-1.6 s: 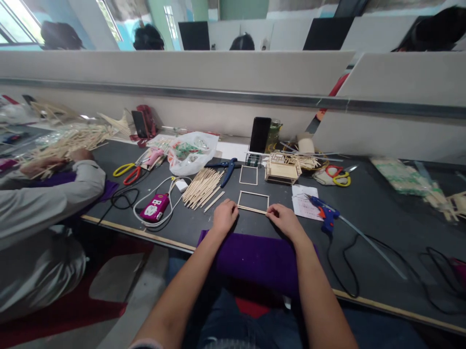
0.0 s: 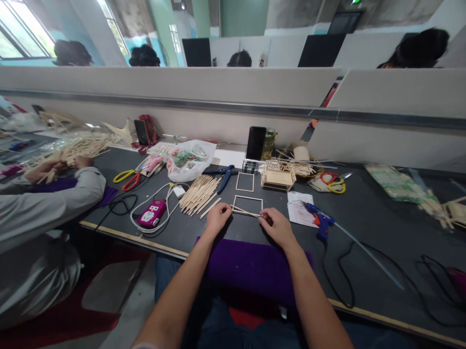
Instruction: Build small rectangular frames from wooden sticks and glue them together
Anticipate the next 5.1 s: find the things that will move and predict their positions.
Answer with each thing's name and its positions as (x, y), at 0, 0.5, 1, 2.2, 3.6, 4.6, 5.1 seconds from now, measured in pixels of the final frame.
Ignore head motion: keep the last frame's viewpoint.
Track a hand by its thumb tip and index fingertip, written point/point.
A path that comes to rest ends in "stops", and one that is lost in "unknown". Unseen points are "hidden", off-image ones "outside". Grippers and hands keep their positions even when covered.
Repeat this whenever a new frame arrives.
right hand: (261, 217)/(258, 215) (236, 211)/(236, 213) (236, 214)/(236, 216) (247, 207)/(244, 210) (268, 213)/(266, 216) (264, 220)/(262, 222) (266, 223)/(263, 221)

